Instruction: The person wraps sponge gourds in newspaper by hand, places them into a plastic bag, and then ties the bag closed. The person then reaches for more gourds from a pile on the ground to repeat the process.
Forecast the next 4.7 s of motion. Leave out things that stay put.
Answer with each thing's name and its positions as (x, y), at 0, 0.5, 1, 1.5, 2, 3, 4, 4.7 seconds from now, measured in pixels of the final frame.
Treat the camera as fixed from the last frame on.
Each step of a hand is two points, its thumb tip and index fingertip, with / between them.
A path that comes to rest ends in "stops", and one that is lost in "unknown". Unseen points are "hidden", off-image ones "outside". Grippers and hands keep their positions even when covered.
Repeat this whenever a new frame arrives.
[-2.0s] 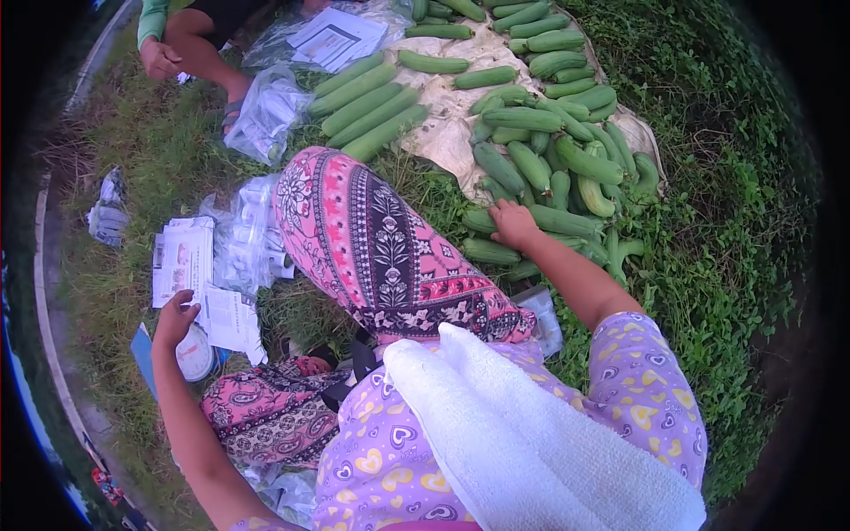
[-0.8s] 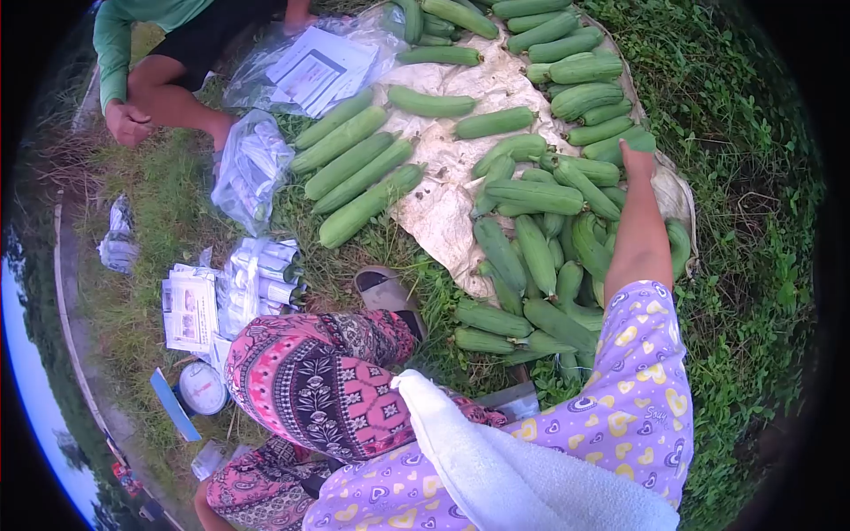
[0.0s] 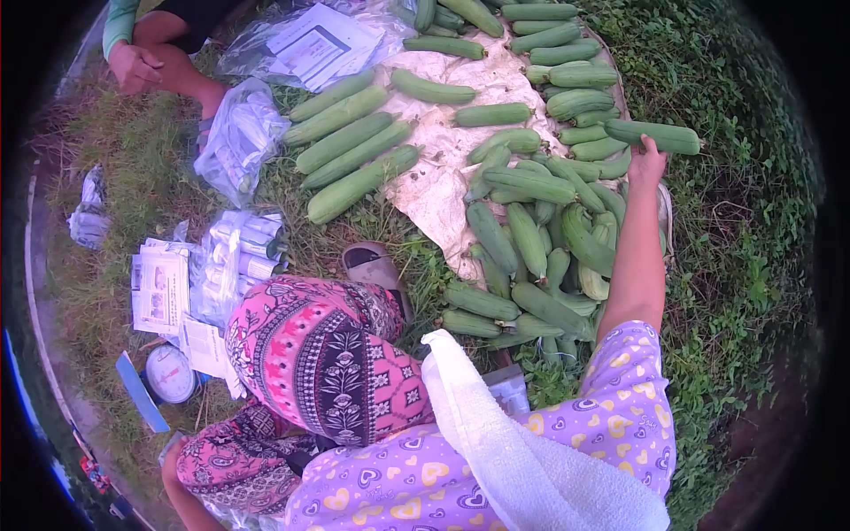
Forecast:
green sponge gourd: (652, 135) (199, 91) (189, 364) (211, 366) (211, 365) (218, 372) (229, 270) (255, 326)
newspaper sheet with text columns: (209, 349) (209, 349) (209, 349) (206, 354) (205, 354) (218, 364) (239, 261) (257, 325)
left hand: (183, 439)/(193, 441) (207, 401)/(208, 397) (238, 388)/(229, 380) (229, 382)/(229, 382) (218, 377)/(215, 375) (208, 375)/(211, 365) (229, 321)/(207, 309) (229, 330)/(219, 327)
right hand: (643, 133)/(656, 131) (222, 82)/(228, 58) (196, 347)/(186, 349) (223, 359)/(217, 358) (216, 351)/(216, 350) (218, 372)/(214, 364) (240, 286)/(236, 254) (256, 338)/(254, 312)

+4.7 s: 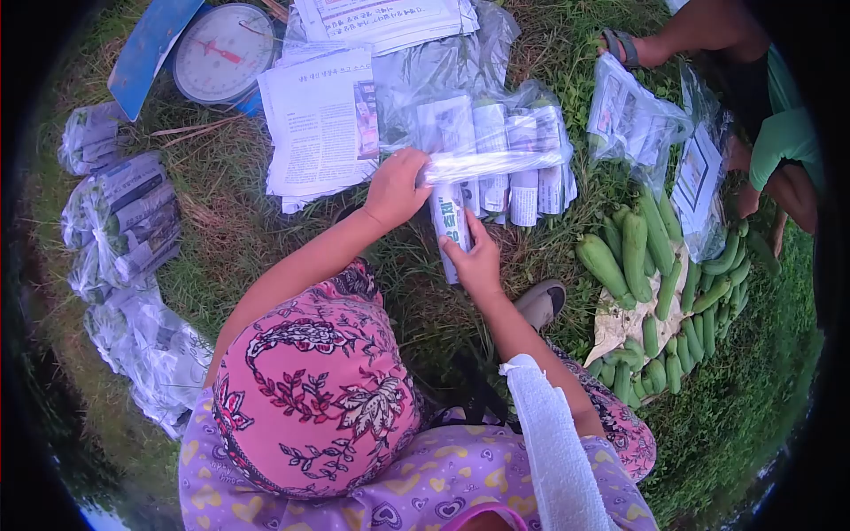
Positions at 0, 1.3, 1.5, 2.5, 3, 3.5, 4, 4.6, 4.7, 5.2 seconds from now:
green sponge gourd: hidden (675, 375) (675, 375) (675, 375) (677, 361) (730, 350) (477, 81) (322, 141) (332, 138) (332, 138)
left hand: (428, 184)/(426, 165) (275, 175)/(282, 137) (256, 171)/(262, 126) (320, 299)/(319, 286) (280, 268)/(270, 239) (295, 254)/(298, 227) (286, 202)/(294, 182) (293, 191)/(296, 182) (291, 188)/(294, 187) (291, 176)/(289, 169)
right hand: (443, 240)/(467, 211) (686, 442)/(685, 433) (650, 434)/(648, 429) (679, 368)/(686, 362) (674, 377)/(681, 372) (740, 379)/(739, 362) (439, 54)/(442, 30) (332, 158)/(320, 140) (343, 177)/(333, 163) (357, 170)/(362, 172)

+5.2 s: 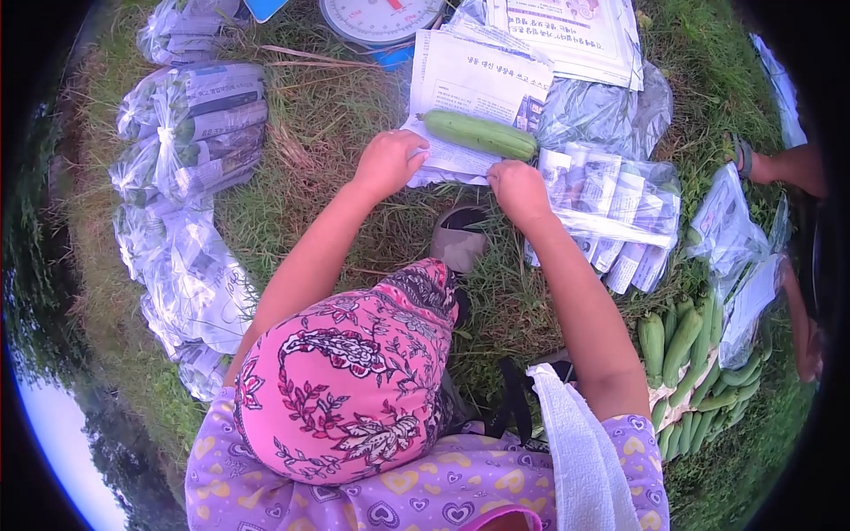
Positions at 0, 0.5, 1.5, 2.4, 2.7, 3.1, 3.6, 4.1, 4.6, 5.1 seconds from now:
green sponge gourd: (479, 135) (479, 135) (468, 138) (467, 136) (468, 134) (468, 140) (470, 138) (469, 140) (468, 122) (473, 153)
newspaper sheet with headline and dark side picture: (478, 106) (476, 102) (475, 104) (477, 103) (477, 104) (476, 109) (477, 110) (480, 110) (473, 107) (473, 144)
left hand: (425, 156)/(423, 147) (438, 160)/(438, 150) (438, 159)/(433, 157) (454, 149)/(449, 143) (451, 135)/(451, 128) (452, 130)/(450, 122) (448, 142)/(445, 129) (452, 119)/(449, 109) (440, 135)/(447, 138) (472, 130)/(481, 119)
right hand: (493, 178)/(495, 181) (494, 172)/(500, 170) (487, 156)/(481, 129) (497, 156)/(494, 153) (496, 141)/(497, 142) (491, 143)/(494, 133) (486, 151)/(493, 143) (462, 149)/(456, 146) (467, 132)/(464, 111) (475, 154)/(491, 133)

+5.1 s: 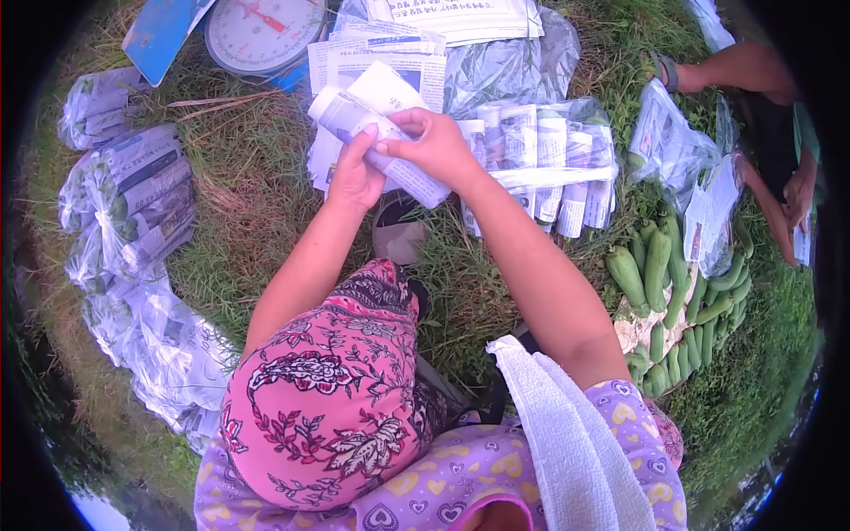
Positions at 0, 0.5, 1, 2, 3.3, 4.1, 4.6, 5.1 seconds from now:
green sponge gourd: (380, 146) (456, 165) (527, 243) (500, 182) hidden hidden hidden hidden
thick curved sponge gourd: hidden hidden hidden hidden (664, 388) (664, 388) (683, 394) (755, 310)
newspaper sheet with headline and dark side picture: (380, 138) (459, 163) (527, 243) (500, 182) hidden hidden hidden hidden
left hand: (370, 126)/(380, 111) (464, 139)/(468, 123) (491, 195)/(489, 155) (476, 191)/(475, 180) (338, 167)/(361, 143) (224, 233)/(218, 214) (361, 236)/(344, 210) (339, 210)/(344, 182)
right hand: (379, 147)/(392, 122) (493, 164)/(513, 133) (520, 274)/(543, 235) (484, 203)/(512, 182) (672, 418)/(672, 414) (659, 384)/(666, 374) (684, 387)/(687, 395) (781, 320)/(772, 283)

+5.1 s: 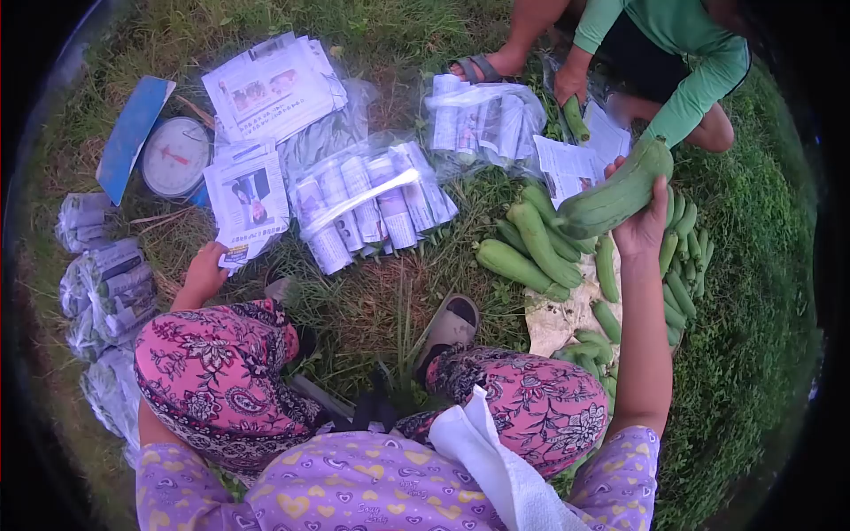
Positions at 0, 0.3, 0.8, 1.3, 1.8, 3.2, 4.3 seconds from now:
thick curved sponge gourd: (616, 194) (335, 122) (242, 212) (237, 218) (239, 227) (237, 212) (225, 231)
newspaper sheet with portrait photo: (248, 202) (248, 202) (248, 202) (240, 204) (243, 205) (243, 201) (237, 232)
left hand: (226, 272)/(226, 252) (231, 278)/(231, 253) (225, 260)/(228, 250) (222, 258)/(224, 253) (227, 255)/(225, 252) (219, 214)/(215, 208) (210, 219)/(226, 207)
right hand: (664, 177)/(632, 156) (341, 71)/(319, 92) (240, 224)/(235, 202) (261, 224)/(252, 205) (263, 230)/(254, 211) (237, 224)/(229, 221) (220, 228)/(226, 213)

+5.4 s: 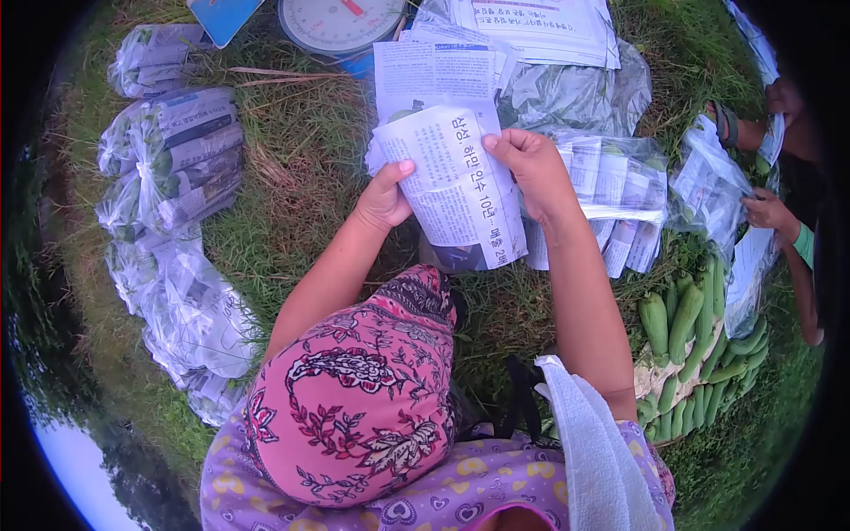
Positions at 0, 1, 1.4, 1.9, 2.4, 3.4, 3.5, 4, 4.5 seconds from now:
thick curved sponge gourd: (436, 179) (425, 145) (417, 140) (423, 135) (422, 138) stops
left hand: (410, 161)/(433, 135) (424, 164)/(439, 134) (421, 162)/(433, 130) (432, 180)/(443, 138) (432, 184)/(441, 139) stops
right hand: (484, 140)/(479, 148) (486, 170)/(484, 171) (486, 151)/(459, 160) (509, 112)/(498, 151) (498, 148)/(501, 161) (500, 144)/(499, 165) (501, 144)/(500, 162) (499, 144)/(497, 164) (495, 160)/(497, 167)

